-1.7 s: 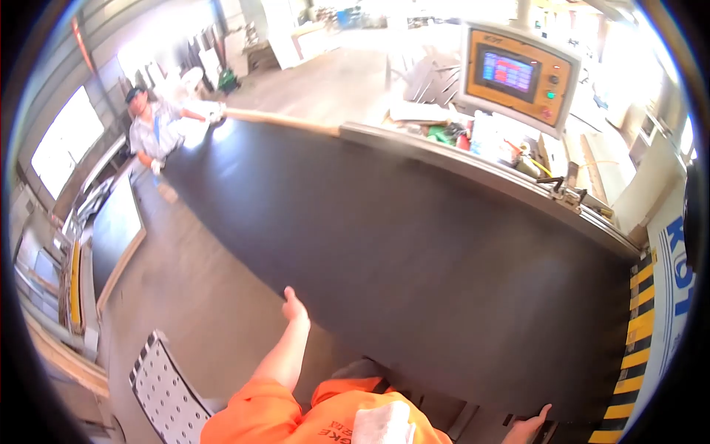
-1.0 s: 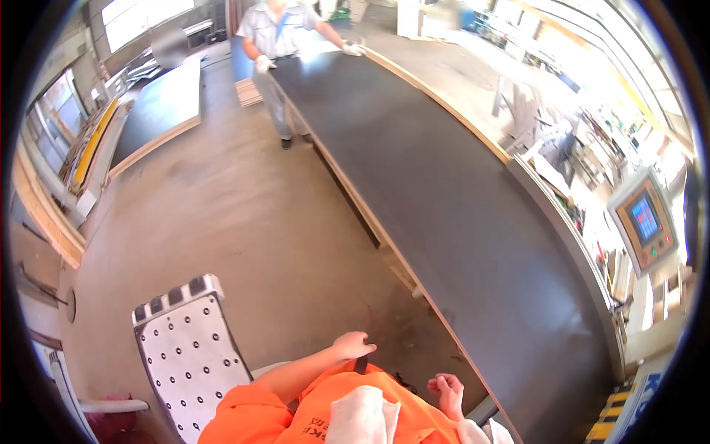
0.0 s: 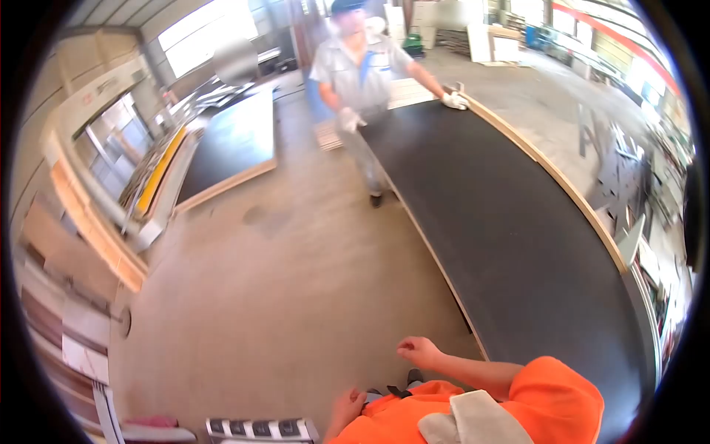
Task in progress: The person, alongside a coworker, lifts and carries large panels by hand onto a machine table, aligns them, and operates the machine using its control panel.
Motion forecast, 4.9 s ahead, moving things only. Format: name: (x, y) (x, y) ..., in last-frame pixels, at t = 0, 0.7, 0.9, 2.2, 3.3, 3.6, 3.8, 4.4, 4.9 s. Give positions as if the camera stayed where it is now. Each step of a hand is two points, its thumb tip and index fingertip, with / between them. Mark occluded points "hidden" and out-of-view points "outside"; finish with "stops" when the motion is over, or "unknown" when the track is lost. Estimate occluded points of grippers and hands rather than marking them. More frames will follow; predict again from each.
large black laminated panel: (521, 244) (521, 244) (521, 244) (521, 244) (451, 171) (407, 173) (356, 165) (241, 235) (174, 287)
left hand: (366, 394)/(358, 390) (267, 316)/(265, 319) (260, 307)/(261, 312) (273, 236)/(272, 244) (292, 152)/(295, 153) (301, 141)/(306, 145) (278, 141)/(286, 144) (209, 173)/(214, 178) (163, 239)/(165, 242)
right hand: (400, 352)/(400, 349) (380, 327)/(385, 329) (364, 303)/(368, 306) (359, 220)/(358, 222) (359, 128)/(360, 133) (327, 144)/(327, 147) (290, 156)/(291, 157) (184, 213)/(189, 214) (143, 268)/(149, 269)

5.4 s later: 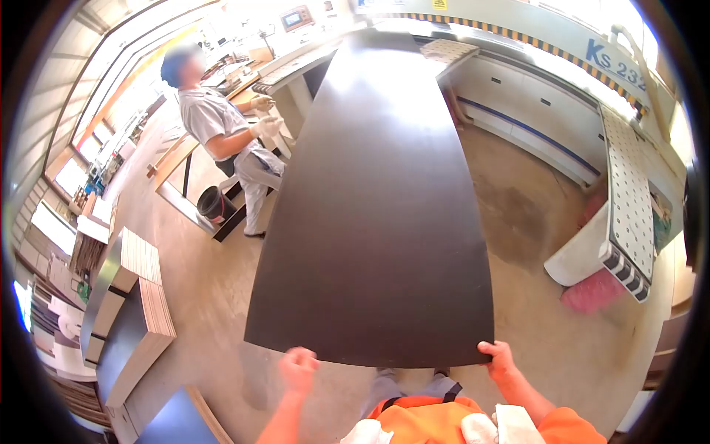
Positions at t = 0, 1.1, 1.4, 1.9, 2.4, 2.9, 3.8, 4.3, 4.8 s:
large black laminated panel: (377, 166) (569, 198) (569, 172) (529, 111) (528, 86) (505, 64) (429, 50) (414, 30) (364, 49)
left hand: (309, 353)/(312, 356) (571, 357)/(569, 364) (585, 303)/(580, 312) (505, 153)/(502, 167) (505, 129)/(505, 130) (498, 104)/(496, 106) (462, 65)/(468, 70) (425, 54)/(429, 55) (406, 53)/(403, 55)
right hand: (480, 345)/(477, 343) (601, 351)/(596, 343) (626, 352)/(625, 352) (602, 210)/(591, 217) (598, 155)/(593, 156) (576, 112)/(573, 115) (506, 60)/(509, 64) (461, 42)/(465, 44) (430, 38)/(432, 40)

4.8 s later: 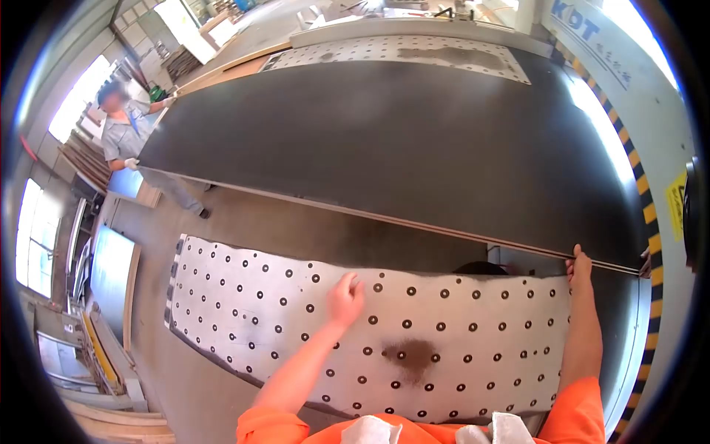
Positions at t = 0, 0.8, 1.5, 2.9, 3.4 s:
large black laminated panel: (372, 139) (349, 62) stops
left hand: (362, 284)/(356, 279) (317, 346)/(315, 340) (176, 394)/(178, 393) (213, 146)/(218, 145) (318, 80)/(323, 74)
right hand: (577, 244)/(573, 255) (370, 244)/(372, 248) (226, 296)/(231, 297) (202, 230)/(207, 233) (277, 169)/(283, 173)

